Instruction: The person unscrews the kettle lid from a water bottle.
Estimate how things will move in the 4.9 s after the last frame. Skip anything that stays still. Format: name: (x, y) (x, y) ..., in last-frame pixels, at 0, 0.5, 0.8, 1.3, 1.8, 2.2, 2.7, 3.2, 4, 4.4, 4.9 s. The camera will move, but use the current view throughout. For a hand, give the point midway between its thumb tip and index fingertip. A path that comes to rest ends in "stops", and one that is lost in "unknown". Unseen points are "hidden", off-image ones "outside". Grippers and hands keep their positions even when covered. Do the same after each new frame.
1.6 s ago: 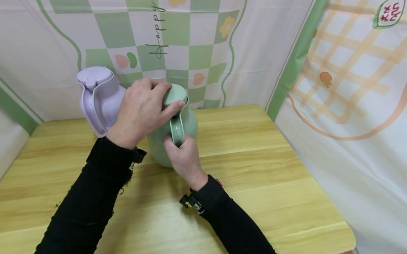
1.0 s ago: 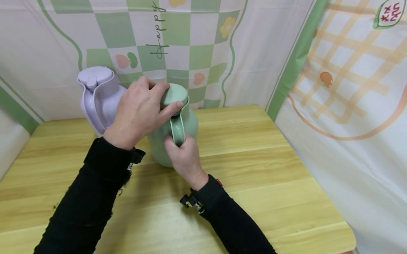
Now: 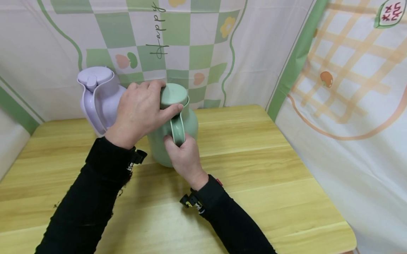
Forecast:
green kettle: (173, 130) (173, 130) (173, 130) (173, 129) (173, 128) (172, 127) (172, 127) (175, 124) (187, 117) (194, 111) (199, 107)
green and white kettle lid: (174, 95) (174, 95) (174, 94) (173, 94) (170, 88) (160, 81) (147, 84) (135, 86) (143, 103) (150, 111) (157, 115)
left hand: (180, 95) (181, 95) (181, 94) (182, 92) (179, 81) (165, 73) (150, 77) (135, 79) (146, 100) (151, 109) (162, 113)

